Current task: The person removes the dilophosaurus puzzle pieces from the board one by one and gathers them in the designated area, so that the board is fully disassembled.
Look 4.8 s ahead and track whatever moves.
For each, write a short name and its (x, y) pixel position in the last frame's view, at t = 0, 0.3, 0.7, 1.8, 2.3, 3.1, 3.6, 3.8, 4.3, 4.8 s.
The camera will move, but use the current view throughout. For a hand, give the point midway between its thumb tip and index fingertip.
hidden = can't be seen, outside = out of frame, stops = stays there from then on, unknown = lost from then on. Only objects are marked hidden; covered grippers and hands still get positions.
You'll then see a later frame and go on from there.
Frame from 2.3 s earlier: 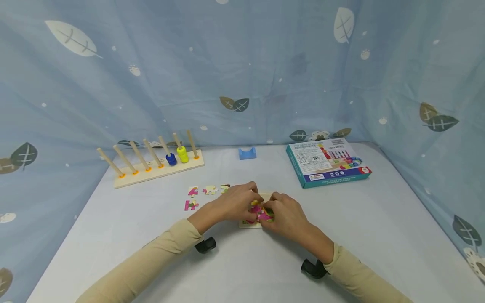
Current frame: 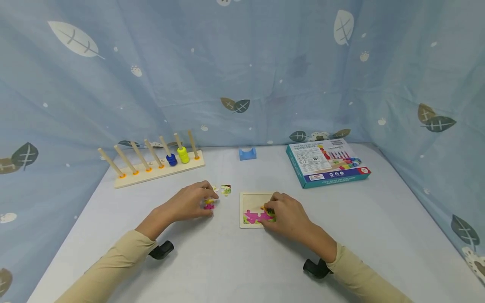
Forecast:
left hand: (213, 209) (220, 208) (233, 209) (264, 209) (268, 209) (272, 212) (270, 210) (269, 209) stops
right hand: (261, 218) (262, 218) (265, 217) (269, 214) stops

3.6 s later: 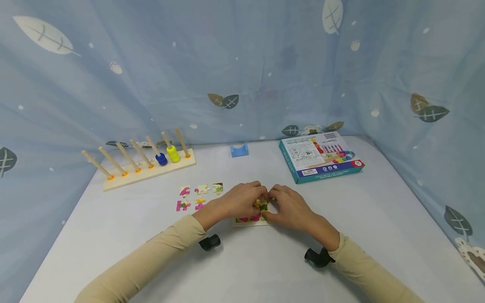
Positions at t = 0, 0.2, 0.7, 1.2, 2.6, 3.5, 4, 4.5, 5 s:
green and orange puzzle piece: (261, 205) (261, 205) (262, 204) (259, 201) (218, 200) (219, 202) stops
left hand: (262, 208) (261, 207) (260, 208) (259, 206) (217, 202) (216, 205) (220, 206) (236, 215) (241, 220)

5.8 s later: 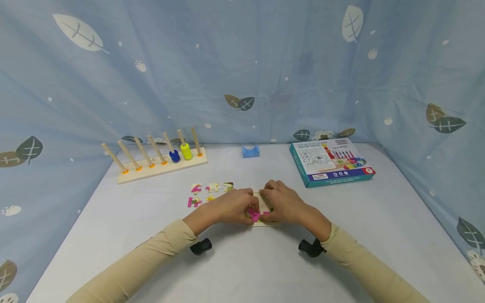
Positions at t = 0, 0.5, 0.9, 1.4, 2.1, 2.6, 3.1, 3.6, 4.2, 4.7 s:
pink puzzle piece with green corner: (252, 214) (253, 214) (253, 214) (252, 215) (226, 211) (204, 211) (190, 216) stops
left hand: (253, 220) (253, 221) (253, 221) (253, 222) (227, 216) (204, 215) (190, 220) (187, 222) (193, 222) (219, 219)

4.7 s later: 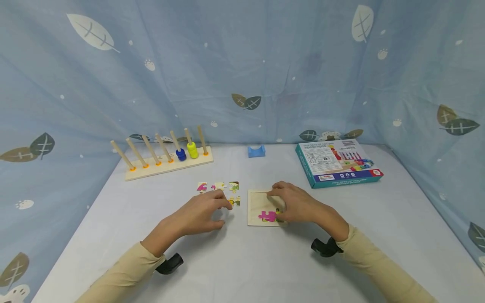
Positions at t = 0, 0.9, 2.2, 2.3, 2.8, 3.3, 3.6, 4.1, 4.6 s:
mostly pink puzzle piece: (266, 216) (268, 216) (259, 216) (255, 215) (233, 212) (216, 215) stops
left hand: (224, 218) (265, 219) (264, 221) (259, 220) (235, 217) (218, 219) (218, 220) (217, 221) (231, 217)

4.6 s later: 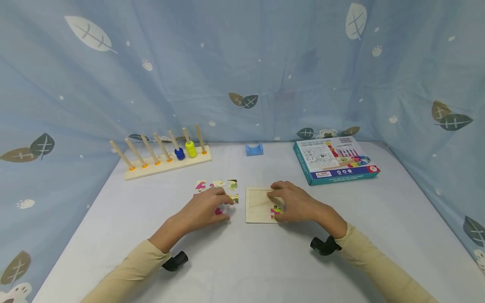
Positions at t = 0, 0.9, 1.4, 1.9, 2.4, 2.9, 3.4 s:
green and pink corner puzzle piece: (276, 211) (277, 212) (277, 211) (276, 211) (273, 210) (245, 207) (230, 210)
left hand: (229, 214) (277, 218) (280, 219) (280, 220) (275, 216) (248, 213) (234, 216)

